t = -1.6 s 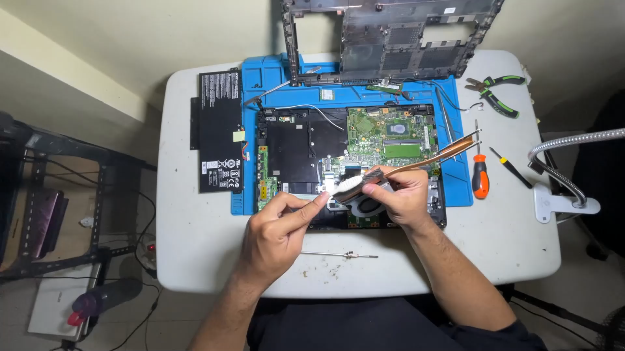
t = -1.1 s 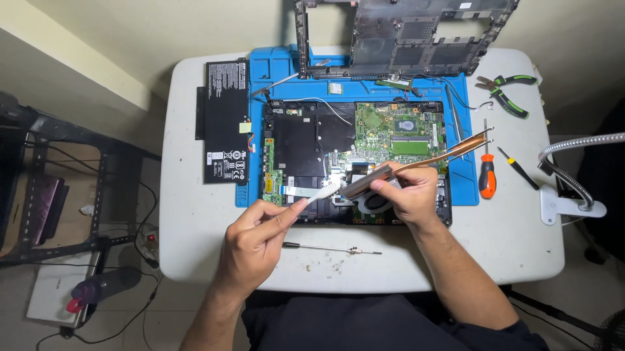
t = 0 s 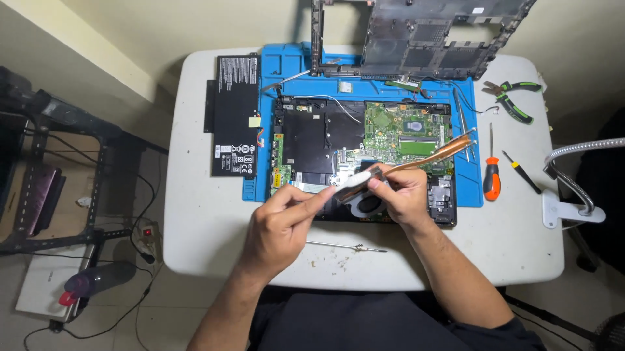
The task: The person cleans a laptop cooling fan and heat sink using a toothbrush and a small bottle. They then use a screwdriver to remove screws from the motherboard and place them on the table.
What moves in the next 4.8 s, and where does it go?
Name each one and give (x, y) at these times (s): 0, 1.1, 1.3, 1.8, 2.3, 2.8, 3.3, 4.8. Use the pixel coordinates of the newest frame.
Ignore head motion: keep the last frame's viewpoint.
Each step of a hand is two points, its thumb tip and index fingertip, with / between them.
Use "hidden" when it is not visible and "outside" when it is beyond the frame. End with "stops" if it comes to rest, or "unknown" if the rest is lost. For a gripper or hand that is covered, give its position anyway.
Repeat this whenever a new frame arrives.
laptop cooling fan with copper heat sink: (377, 175) (375, 167) (376, 168) (385, 164) (372, 168) stops
white and black toothbrush: (326, 194) (338, 213) (331, 215) (323, 198) (336, 205) (323, 202) (327, 197) (323, 217)
left hand: (314, 203)/(332, 191) (333, 219)/(353, 215) (314, 222)/(340, 217) (307, 210)/(331, 202) (323, 214)/(346, 207) (306, 210)/(332, 205) (310, 205)/(335, 202) (305, 223)/(330, 220)
right hand: (362, 180)/(365, 172) (369, 164)/(370, 161) (376, 161)/(379, 158) (383, 155)/(387, 152) (367, 166)/(372, 163) (372, 161)/(377, 157) (366, 165)/(370, 162) (378, 162)/(379, 157)

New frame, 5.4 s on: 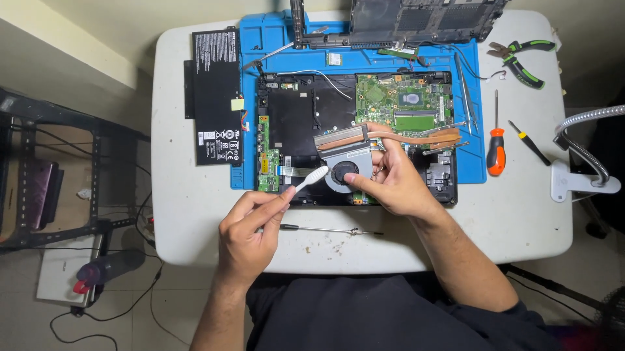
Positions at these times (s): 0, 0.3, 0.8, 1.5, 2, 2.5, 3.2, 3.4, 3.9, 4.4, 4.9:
laptop cooling fan with copper heat sink: (360, 146) (362, 146) (359, 149) (351, 152) (372, 140) (368, 142) (360, 146) (364, 145) (347, 154) (348, 152) (352, 151)
white and black toothbrush: (291, 192) (293, 192) (299, 188) (298, 186) (273, 182) (276, 186) (290, 194) (292, 194) (312, 194) (291, 189) (291, 192)
left hand: (282, 202)/(293, 191) (286, 201)/(297, 190) (285, 201)/(307, 191) (281, 196)/(307, 191) (254, 194)/(280, 186) (262, 198)/(281, 188) (270, 202)/(291, 193) (278, 203)/(294, 193) (297, 202)/(319, 196) (273, 198)/(297, 194) (272, 202)/(298, 196)
right hand: (348, 178)/(360, 127) (352, 177)/(363, 134) (346, 174)/(352, 149) (339, 179)/(344, 155) (361, 163)/(367, 140) (351, 172)/(357, 140) (346, 178)/(357, 156) (347, 177)/(355, 153) (333, 190)/(341, 160) (339, 184)/(346, 160) (354, 172)/(351, 153)

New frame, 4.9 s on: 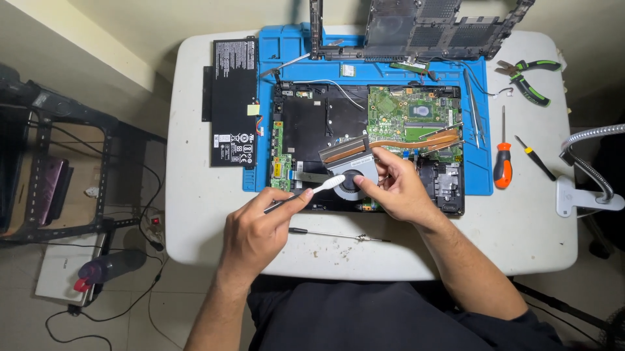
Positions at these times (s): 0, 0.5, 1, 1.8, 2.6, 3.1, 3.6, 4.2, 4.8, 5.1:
laptop cooling fan with copper heat sink: (362, 158) (353, 166) (359, 166) (347, 171) (353, 170) (349, 169) (348, 173) (346, 182) (356, 189) (361, 198)
white and black toothbrush: (304, 194) (309, 197) (302, 197) (313, 202) (306, 199) (299, 201) (300, 203) (292, 175) (310, 183) (311, 186)
left hand: (285, 204)/(311, 198) (291, 207)/(318, 202) (284, 204)/(310, 203) (297, 207)/(321, 206) (287, 206)/(312, 206) (282, 208)/(306, 209) (284, 209)/(308, 209) (317, 195)/(306, 174) (330, 192)/(331, 200) (311, 193)/(327, 187)
right hand: (363, 178)/(361, 160) (353, 194)/(360, 182) (362, 188)/(364, 178) (342, 201)/(343, 183) (344, 196)/(347, 177) (346, 199)/(348, 178) (340, 197)/(341, 181) (347, 198)/(340, 176) (346, 210)/(340, 168) (352, 209)/(354, 194)

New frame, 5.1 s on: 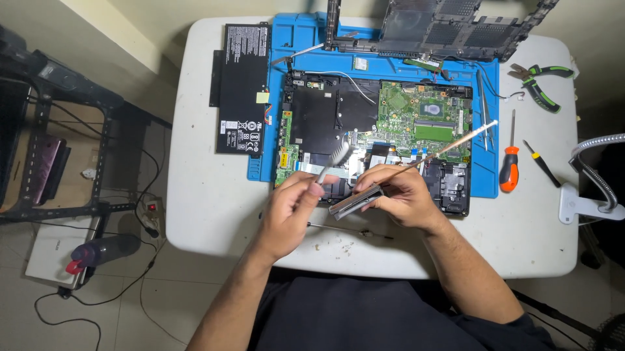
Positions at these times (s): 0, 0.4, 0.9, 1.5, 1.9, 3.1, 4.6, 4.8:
laptop cooling fan with copper heat sink: (369, 193) (378, 190) (374, 191) (388, 183) (388, 183) (390, 191) (390, 174) (380, 184)
white and black toothbrush: (320, 177) (309, 206) (318, 206) (305, 205) (320, 205) (329, 208) (288, 179) (314, 170)
left hand: (320, 184)/(336, 179) (304, 212)/(310, 198) (313, 210)/(323, 205) (301, 211)/(311, 201) (317, 210)/(325, 208) (316, 216)/(331, 211) (287, 181)/(294, 173) (323, 178)/(328, 187)
right hand: (359, 204)/(362, 188) (366, 194)/(369, 183) (354, 199)/(359, 190) (374, 182)/(375, 178) (372, 182)/(377, 179) (381, 197)/(381, 187) (376, 175)/(383, 165) (364, 191)/(370, 172)

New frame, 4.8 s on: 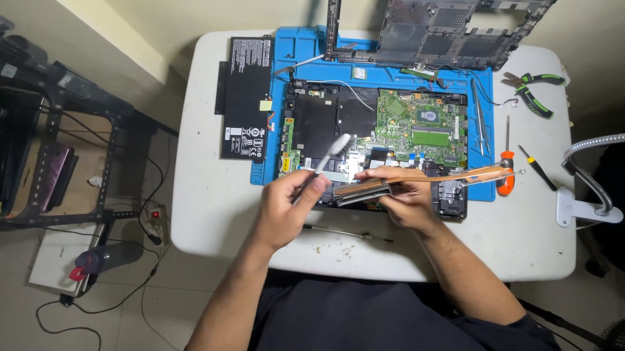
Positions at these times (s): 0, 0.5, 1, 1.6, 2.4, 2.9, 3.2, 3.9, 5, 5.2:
laptop cooling fan with copper heat sink: (379, 187) (370, 182) (387, 184) (389, 174) (410, 165) (414, 152) (411, 151) (358, 172) (368, 165) (371, 166)
white and black toothbrush: (314, 173) (319, 193) (343, 195) (317, 177) (300, 163) (256, 175) (264, 174) (264, 185) stops
left hand: (324, 180)/(329, 189) (340, 191)/(337, 186) (337, 202)/(349, 191) (313, 185)/(324, 173) (294, 174)/(304, 159) (253, 180)/(253, 168) (266, 182)/(265, 171) (351, 224)/(342, 178) (368, 217)/(353, 164) (343, 170)/(338, 151)
right hand: (363, 194)/(368, 175) (363, 191)/(362, 169) (367, 186)/(367, 179) (377, 176)/(378, 173) (399, 165)/(401, 162) (416, 158)/(421, 150) (410, 156)/(416, 148) (345, 174)/(350, 164) (369, 167)/(366, 164) (374, 166)/(372, 163)

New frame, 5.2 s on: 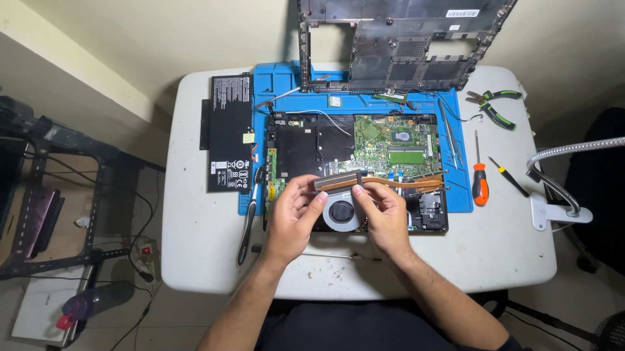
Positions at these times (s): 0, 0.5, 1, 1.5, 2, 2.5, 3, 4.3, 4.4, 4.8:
laptop cooling fan with copper heat sink: (352, 189) (354, 190) (353, 187) (261, 158) (229, 170) (219, 174) (229, 175) (203, 182) stops
thin white antenna wire: (323, 112) (323, 112) (323, 112) (323, 112) (320, 113) (309, 111) (300, 97) (283, 120) stops
left hand: (325, 196)/(319, 178) (327, 189)/(326, 184) (324, 187)/(323, 181) (233, 168)/(234, 161) (200, 185)/(200, 180) (190, 192)/(189, 187) (202, 188)/(202, 185) (169, 205)/(171, 202) stops
right hand: (355, 188)/(353, 186) (354, 192)/(355, 188) (355, 188)/(356, 184) (399, 173)/(392, 188) (336, 130)/(341, 118) (331, 117)/(333, 116) (326, 96)/(325, 92) (294, 133)/(290, 133) (298, 123)/(296, 121) (296, 129)/(292, 131)

